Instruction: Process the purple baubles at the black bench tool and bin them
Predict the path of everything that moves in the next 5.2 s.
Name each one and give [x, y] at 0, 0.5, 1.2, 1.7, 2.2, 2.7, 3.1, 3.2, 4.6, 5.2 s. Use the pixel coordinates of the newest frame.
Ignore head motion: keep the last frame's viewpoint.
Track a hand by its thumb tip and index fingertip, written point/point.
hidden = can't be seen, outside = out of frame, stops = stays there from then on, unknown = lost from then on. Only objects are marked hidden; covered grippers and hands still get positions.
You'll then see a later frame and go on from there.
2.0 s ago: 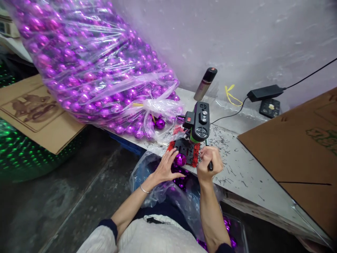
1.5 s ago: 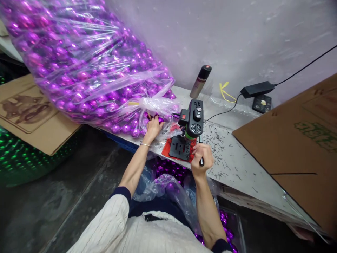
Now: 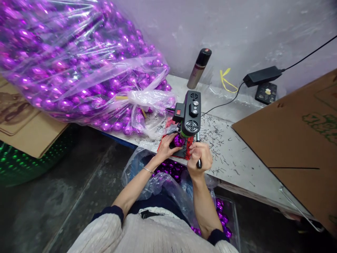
black drill press lever: [199, 163] [194, 164] [206, 157] [198, 162] [198, 162] [198, 162] [198, 161] [200, 161] [201, 162] [194, 164]
purple bauble: hidden hidden hidden hidden [160, 120] [158, 129] [158, 129] [159, 132] [179, 141] [178, 140]
left hand: [182, 148]/[178, 134] [182, 148]/[178, 135] [178, 153]/[175, 139] [161, 118]/[160, 113] [167, 122]/[161, 116] [159, 134]/[160, 124] [162, 129]/[160, 119] [160, 130]/[159, 121] [182, 145]/[178, 133] [182, 147]/[177, 134]
right hand: [194, 150]/[188, 154] [191, 155]/[186, 156] [199, 145]/[192, 152] [195, 149]/[188, 156] [195, 149]/[188, 156] [194, 149]/[187, 155] [195, 149]/[188, 153] [196, 147]/[189, 153] [196, 148]/[189, 152] [191, 154]/[186, 155]

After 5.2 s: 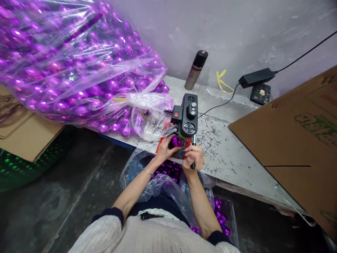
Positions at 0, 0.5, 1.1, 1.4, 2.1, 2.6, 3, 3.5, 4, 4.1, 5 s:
black drill press lever: [193, 164] [192, 163] [198, 161] [197, 162] [199, 161] [205, 157] [202, 160] [193, 164] [190, 163] [196, 164] [197, 163]
purple bauble: [177, 141] [176, 142] [171, 157] [158, 175] hidden hidden hidden hidden hidden hidden hidden
purple bauble: hidden hidden hidden hidden [163, 137] [173, 138] [177, 142] [177, 142] [177, 140] [178, 142] hidden
left hand: [180, 147]/[176, 135] [180, 147]/[176, 135] [173, 156]/[167, 137] unknown
right hand: [190, 155]/[185, 156] [189, 155]/[183, 156] [196, 147]/[189, 153] [193, 149]/[186, 155] [195, 148]/[188, 154] [199, 143]/[191, 149] [197, 146]/[190, 152] [190, 154]/[184, 156] [189, 156]/[183, 157] [193, 151]/[187, 155] [194, 149]/[187, 155]

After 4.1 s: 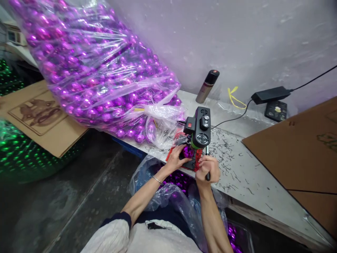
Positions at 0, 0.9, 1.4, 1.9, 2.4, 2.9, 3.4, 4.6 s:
black drill press lever: [207, 175] [209, 174] [208, 173] [209, 173] [218, 168] [217, 170] [215, 170] [200, 174]
purple bauble: hidden hidden [170, 130] [172, 131] [181, 153] [189, 152] stops
right hand: [205, 162]/[198, 165] [206, 160]/[199, 165] [205, 159]/[199, 165] [206, 159]/[199, 165] [212, 152]/[205, 160] [211, 154]/[204, 160] [210, 156]/[203, 161] [199, 166]/[194, 167]

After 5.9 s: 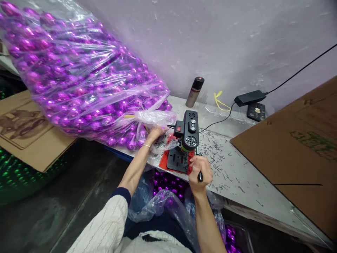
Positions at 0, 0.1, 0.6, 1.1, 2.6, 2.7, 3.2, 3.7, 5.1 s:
black drill press lever: [200, 176] [201, 175] [200, 175] [199, 175] [194, 178] [198, 177] [201, 175] [199, 176] [207, 170]
purple bauble: hidden [160, 131] [164, 154] [176, 153] [180, 156] [180, 156] [171, 182] hidden hidden
left hand: [167, 126]/[163, 126] [166, 129]/[162, 129] [160, 147]/[164, 148] [180, 155]/[173, 146] [184, 161]/[180, 149] [185, 162]/[180, 149] [165, 149]/[163, 138] unknown
right hand: [196, 162]/[190, 168] [196, 162]/[190, 168] [196, 162]/[190, 167] [196, 163]/[189, 167] [192, 168]/[187, 171] [196, 165]/[190, 169] [197, 162]/[190, 168] [196, 163]/[190, 168] [202, 154]/[196, 164]

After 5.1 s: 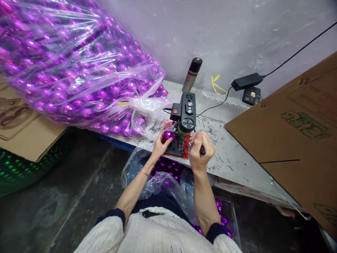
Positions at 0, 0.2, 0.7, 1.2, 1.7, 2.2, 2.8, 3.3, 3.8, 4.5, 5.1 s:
black drill press lever: [202, 150] [202, 150] [199, 155] [191, 159] [188, 159] [198, 154] [195, 156] [197, 156] [197, 156] [196, 157] [195, 158]
purple bauble: [169, 136] [172, 138] [176, 140] [177, 140] [177, 140] [176, 151] hidden hidden hidden hidden hidden
purple bauble: [141, 123] [141, 123] [141, 123] [141, 123] [141, 123] [141, 123] [150, 129] [159, 135] [163, 138] [175, 140] [176, 140]
left hand: [172, 138]/[168, 130] [176, 143]/[171, 132] [180, 147]/[175, 134] [180, 147]/[175, 135] [179, 146]/[176, 134] [175, 157]/[171, 141] [149, 122]/[146, 121] [155, 128]/[159, 132] [160, 133]/[161, 130] [178, 146]/[173, 135] [179, 147]/[174, 135]
right hand: [197, 136]/[191, 145] [197, 137]/[190, 146] [194, 143]/[188, 148] [187, 150]/[183, 152] [187, 151]/[182, 153] [195, 140]/[189, 148] [191, 145]/[186, 151] [192, 143]/[187, 150] [192, 144]/[186, 150] [191, 145]/[185, 149] [191, 146]/[185, 150]

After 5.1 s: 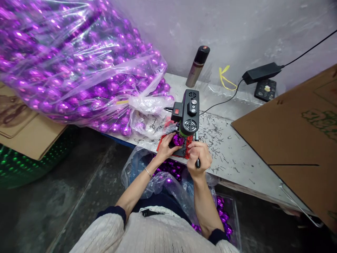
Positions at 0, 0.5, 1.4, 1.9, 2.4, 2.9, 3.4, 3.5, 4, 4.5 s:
black drill press lever: [197, 162] [192, 163] [204, 155] [197, 160] [197, 160] [204, 156] [201, 159] [199, 161] [193, 163] [188, 161]
purple bauble: hidden hidden hidden hidden [158, 118] [174, 136] [176, 138] [179, 139] stops
left hand: [181, 147]/[176, 133] [181, 147]/[177, 134] [181, 147]/[176, 133] [155, 118]/[154, 115] [160, 116]/[159, 114] [177, 141]/[173, 130] [180, 145]/[176, 132] stops
right hand: [193, 149]/[187, 153] [190, 154]/[185, 154] [199, 143]/[191, 150] [194, 147]/[187, 154] [194, 147]/[187, 153] [199, 141]/[192, 148] [196, 145]/[189, 150] [194, 147]/[187, 151] [189, 152]/[184, 153] [189, 153]/[183, 155]

